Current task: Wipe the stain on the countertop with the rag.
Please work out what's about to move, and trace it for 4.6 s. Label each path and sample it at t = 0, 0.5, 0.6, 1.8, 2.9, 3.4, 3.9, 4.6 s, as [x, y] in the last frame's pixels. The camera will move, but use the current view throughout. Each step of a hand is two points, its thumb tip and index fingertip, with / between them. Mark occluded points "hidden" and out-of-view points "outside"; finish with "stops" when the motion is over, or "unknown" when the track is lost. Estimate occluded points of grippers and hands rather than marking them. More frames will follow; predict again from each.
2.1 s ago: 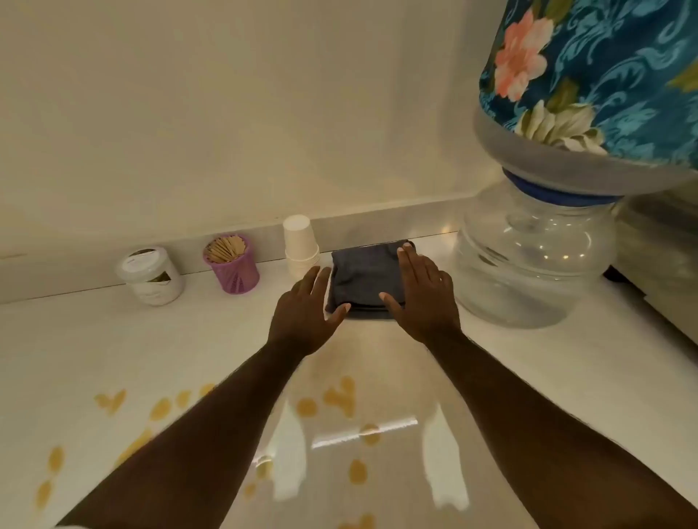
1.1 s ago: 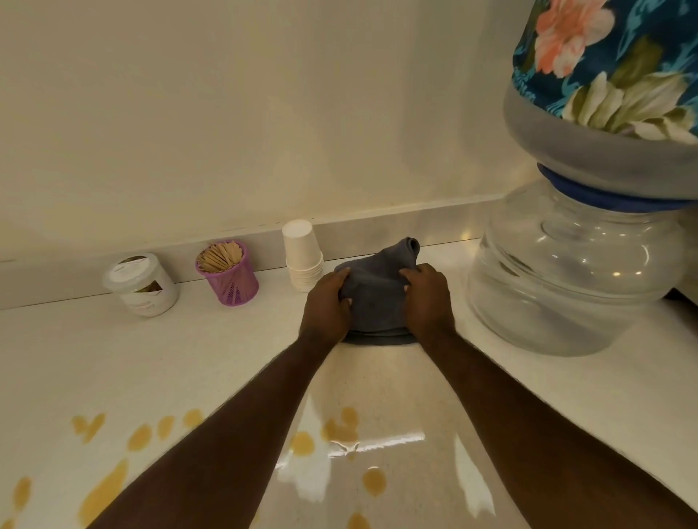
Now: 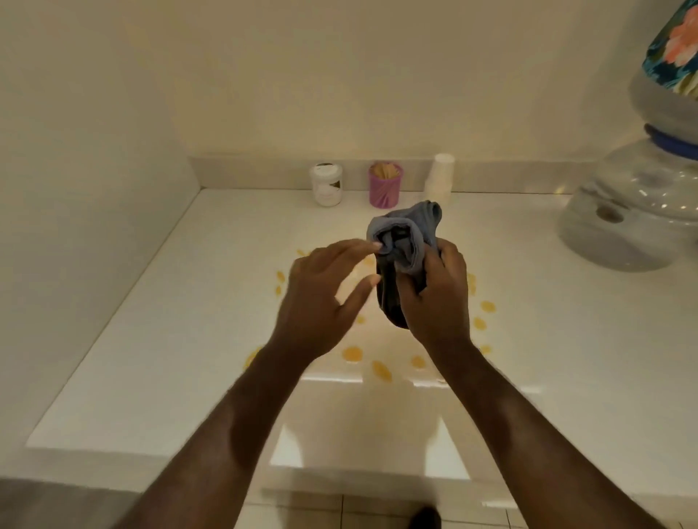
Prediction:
dark gray rag: [404, 253] [293, 339] [286, 345] [267, 354] [299, 311] [274, 323] [283, 298] [360, 263]
left hand: [358, 281]/[359, 253] [255, 343]/[278, 336] [256, 343]/[272, 335] [207, 345]/[209, 330] [220, 348]/[218, 327] [219, 346]/[216, 326] [227, 349]/[217, 324] [226, 348]/[218, 323]
right hand: [401, 268]/[407, 251] [296, 363]/[308, 338] [283, 370]/[297, 344] [279, 347]/[289, 326] [259, 329]/[280, 294] [233, 339]/[255, 302] [242, 315]/[263, 281] [322, 265]/[346, 243]

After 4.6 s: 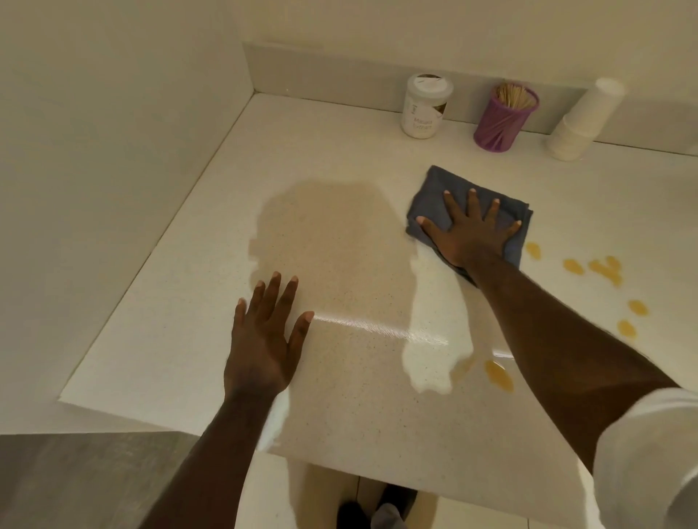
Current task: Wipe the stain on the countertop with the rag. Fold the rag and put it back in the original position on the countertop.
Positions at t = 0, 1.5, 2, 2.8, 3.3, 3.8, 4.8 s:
dark gray rag: [469, 222] [600, 399] [610, 353] [631, 276] [462, 273] [483, 348] [640, 311]
left hand: [305, 316]/[291, 279] [314, 320]/[296, 282] [410, 366]/[391, 313] [406, 359]/[384, 307] [412, 360]/[383, 308] [408, 368]/[384, 309] [624, 266]/[596, 243]
right hand: [422, 219]/[450, 193] [532, 399]/[569, 349] [538, 352]/[572, 308] [574, 268]/[606, 238] [417, 306]/[435, 246] [453, 375]/[464, 322] [581, 360]/[664, 287]

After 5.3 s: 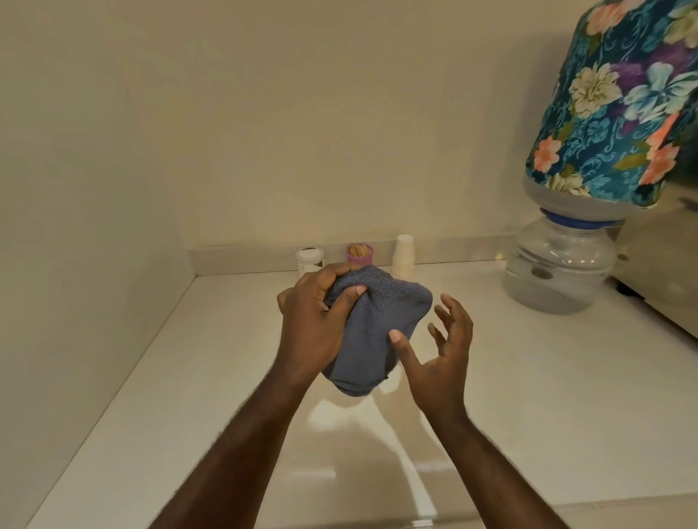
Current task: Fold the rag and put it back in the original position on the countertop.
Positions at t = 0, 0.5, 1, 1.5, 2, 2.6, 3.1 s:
dark gray rag: [371, 327] [381, 337] [465, 270] [475, 265] [462, 275] [453, 281] [452, 275]
left hand: [357, 282]/[358, 259] [353, 283]/[349, 266] [437, 238]/[429, 228] [453, 248]/[446, 241] [443, 253]/[437, 248] [450, 286]/[441, 274] [447, 281]/[438, 270]
right hand: [394, 332]/[438, 297] [434, 309]/[438, 310] [504, 237]/[508, 241] [500, 242]/[502, 244] [481, 251]/[484, 254] [459, 284]/[461, 271] [454, 275]/[457, 263]

